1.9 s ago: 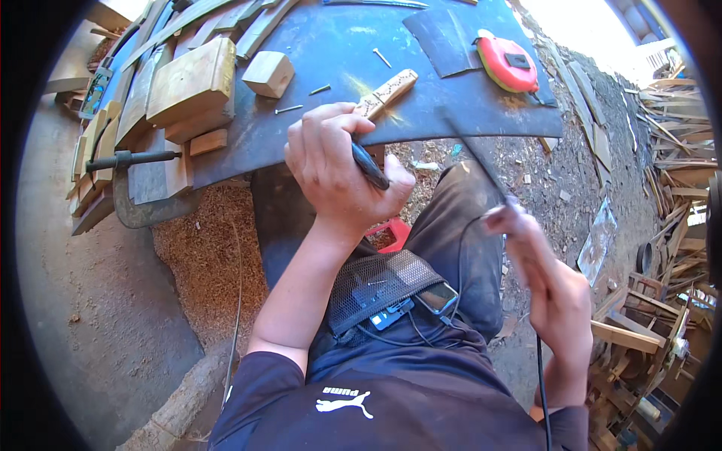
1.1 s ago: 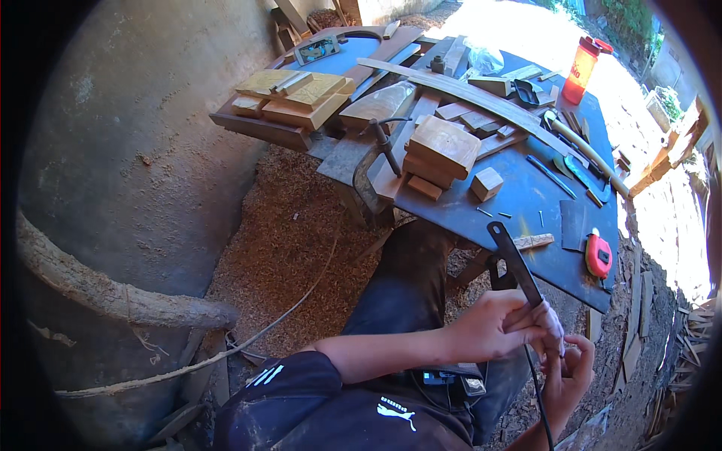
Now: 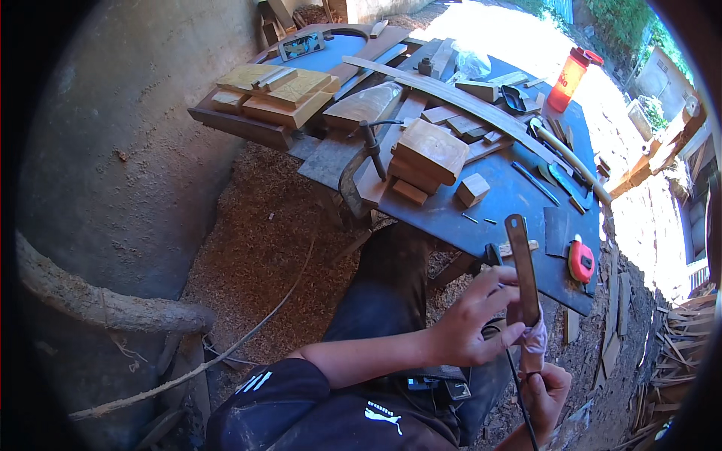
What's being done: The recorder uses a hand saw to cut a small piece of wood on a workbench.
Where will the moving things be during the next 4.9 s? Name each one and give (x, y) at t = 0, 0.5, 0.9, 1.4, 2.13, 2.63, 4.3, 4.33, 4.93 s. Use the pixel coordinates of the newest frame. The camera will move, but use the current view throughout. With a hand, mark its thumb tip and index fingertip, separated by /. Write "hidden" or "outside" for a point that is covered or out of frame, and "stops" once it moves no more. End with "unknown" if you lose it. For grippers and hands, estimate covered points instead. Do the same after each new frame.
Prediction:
hand saw blade with wrapped grip: (527, 288) (518, 274) (494, 275) (508, 276) (538, 273) (484, 248) (578, 346) (578, 352) (559, 402)
pale pink cloth: (531, 338) (525, 330) (509, 330) (522, 329) (533, 332) (489, 311) hidden hidden hidden
left hand: (522, 322)/(524, 304) (512, 324)/(512, 315) (502, 303)/(494, 299) (510, 324)/(516, 309) (510, 329)/(509, 321) (465, 295)/(458, 287) (546, 277)/(553, 259) (548, 279)/(555, 261) (556, 265)/(561, 244)
right hand: (538, 378)/(524, 381) (531, 366)/(527, 368) (526, 365)/(526, 360) (525, 368)/(525, 364) (541, 374)/(532, 375) (512, 362)/(514, 355) (535, 381)/(537, 380) (534, 382)/(536, 381) (544, 422)/(549, 403)

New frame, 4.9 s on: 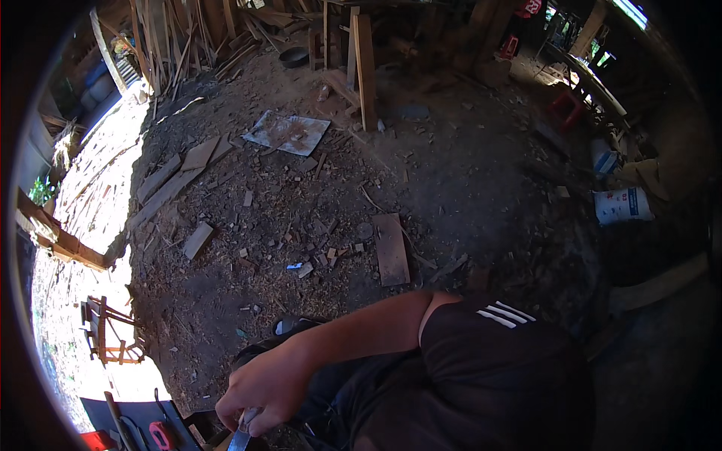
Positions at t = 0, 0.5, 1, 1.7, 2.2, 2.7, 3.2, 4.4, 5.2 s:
hand saw blade with wrapped grip: (238, 441) (211, 401) (207, 390) (208, 430) (220, 397) (187, 340) hidden (233, 316) hidden
left hand: outside/(174, 450) outside outside unknown
right hand: (261, 437)/(247, 427) (258, 373)/(236, 360) (253, 387)/(245, 372) (246, 400)/(263, 395) (239, 371)/(258, 365) (228, 330)/(252, 327) (259, 310)/(277, 310) (241, 349)/(241, 342) unknown

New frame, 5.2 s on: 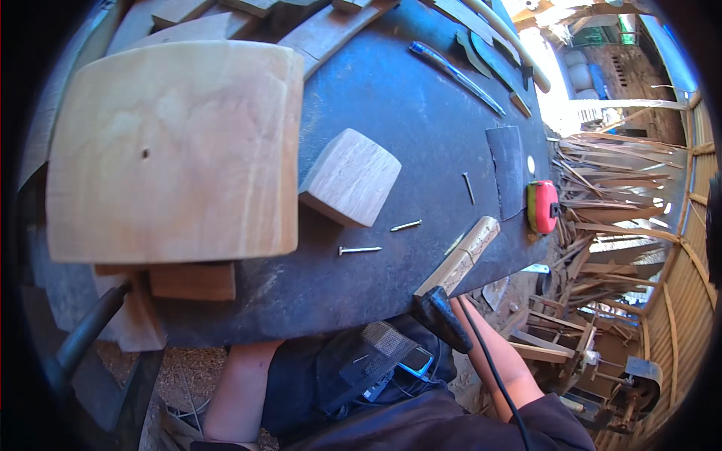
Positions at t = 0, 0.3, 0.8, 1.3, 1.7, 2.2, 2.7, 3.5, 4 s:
hand saw blade with wrapped grip: hidden hidden hidden hidden hidden (476, 258) (479, 255) (475, 221) (472, 200)
pale pink cloth: hidden hidden hidden hidden hidden (265, 274) (213, 331) (217, 370) (225, 359)
left hand: (309, 292)/(293, 260) (326, 293)/(312, 261) (308, 282)/(294, 248) (266, 268)/(248, 235) (244, 268)/(221, 237) (254, 255)/(240, 245) (177, 320)/(176, 311) (184, 376)/(188, 364) (194, 358)/(199, 343)

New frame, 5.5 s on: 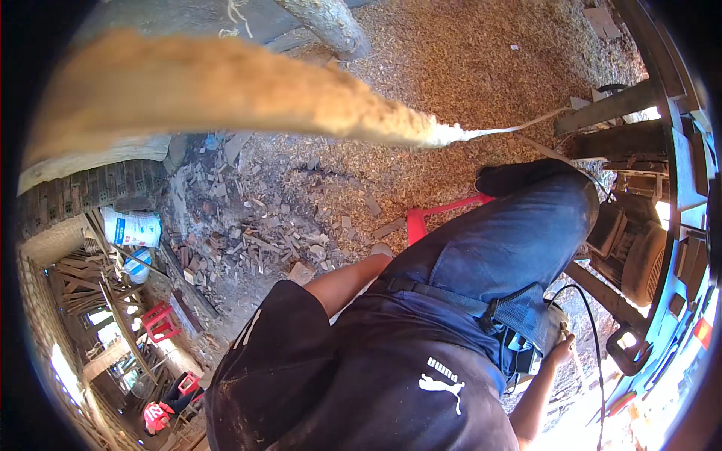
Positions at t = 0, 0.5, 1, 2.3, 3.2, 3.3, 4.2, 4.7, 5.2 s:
hand saw blade with wrapped grip: (578, 363) (575, 359) (577, 360) (572, 367) (552, 341) (550, 339) (549, 340) (548, 351) (554, 357)
pale pink cloth: hidden hidden hidden hidden (472, 158) (474, 155) (592, 207) (634, 272) (678, 310)
left hand: (388, 272)/(382, 267) (387, 261)/(386, 255) (394, 251)/(398, 235) (485, 191)/(477, 193) (474, 122)/(482, 156) (471, 117)/(482, 151) (607, 219)/(607, 207) (660, 299)/(661, 271) (673, 329)/(685, 315)
right hand: (572, 331)/(563, 338) (573, 332)/(563, 340) (570, 334)/(568, 344) (561, 342)/(554, 349) (552, 329)/(545, 335) (551, 328)/(545, 335) (553, 322)/(547, 323) stops

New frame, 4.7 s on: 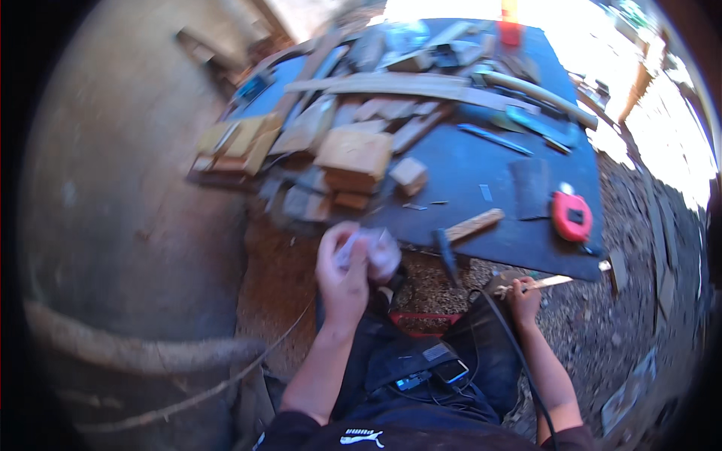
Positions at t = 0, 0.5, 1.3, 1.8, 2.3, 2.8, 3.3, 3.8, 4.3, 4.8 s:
hand saw blade with wrapped grip: (547, 282) (556, 273) (552, 264) (563, 253) (558, 257) (555, 265) (562, 282) (516, 342) (509, 336) (495, 343)
pale pink cloth: (376, 253) (432, 145) stops
left hand: (363, 242)/(355, 228) (332, 263)/(323, 237) (279, 266)/(287, 263) (325, 249)/(328, 250) (341, 255)/(339, 256) (333, 249)/(333, 248) (329, 253)/(321, 248) (319, 253)/(309, 255) (343, 247)/(317, 245) (367, 248)/(336, 235)
right hand: (513, 280)/(514, 284) (521, 275)/(524, 280) (530, 272)/(535, 276) (531, 274)/(541, 275) (532, 271)/(537, 275) (527, 271)/(531, 274) (529, 275)/(526, 278) (526, 331)/(520, 328) (492, 340)/(496, 329) (485, 347)/(500, 334)

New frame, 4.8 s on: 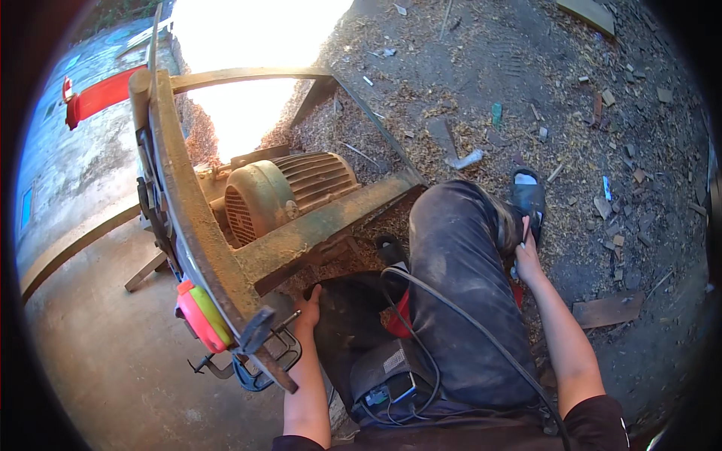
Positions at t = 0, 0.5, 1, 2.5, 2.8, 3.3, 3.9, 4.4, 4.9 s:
hand saw blade with wrapped grip: (526, 231) (528, 228) (533, 237) (544, 217) (536, 142) (418, 232) (269, 444) (288, 421) (212, 336)
left hand: (319, 284)/(303, 287) (320, 279)/(303, 276) (324, 273)/(306, 275) (321, 268)/(309, 268) (317, 266)/(308, 267) (321, 284)/(312, 282) outside/(277, 438) (324, 438)/(310, 432) (247, 376)/(240, 370)
right hand: (517, 247)/(525, 215) (521, 245)/(529, 213) (530, 246)/(532, 223) (551, 257)/(551, 233) (546, 220)/(553, 192) (460, 334)/(466, 313) (321, 444)/(314, 445) (341, 441)/(329, 438) (299, 394)/(254, 374)

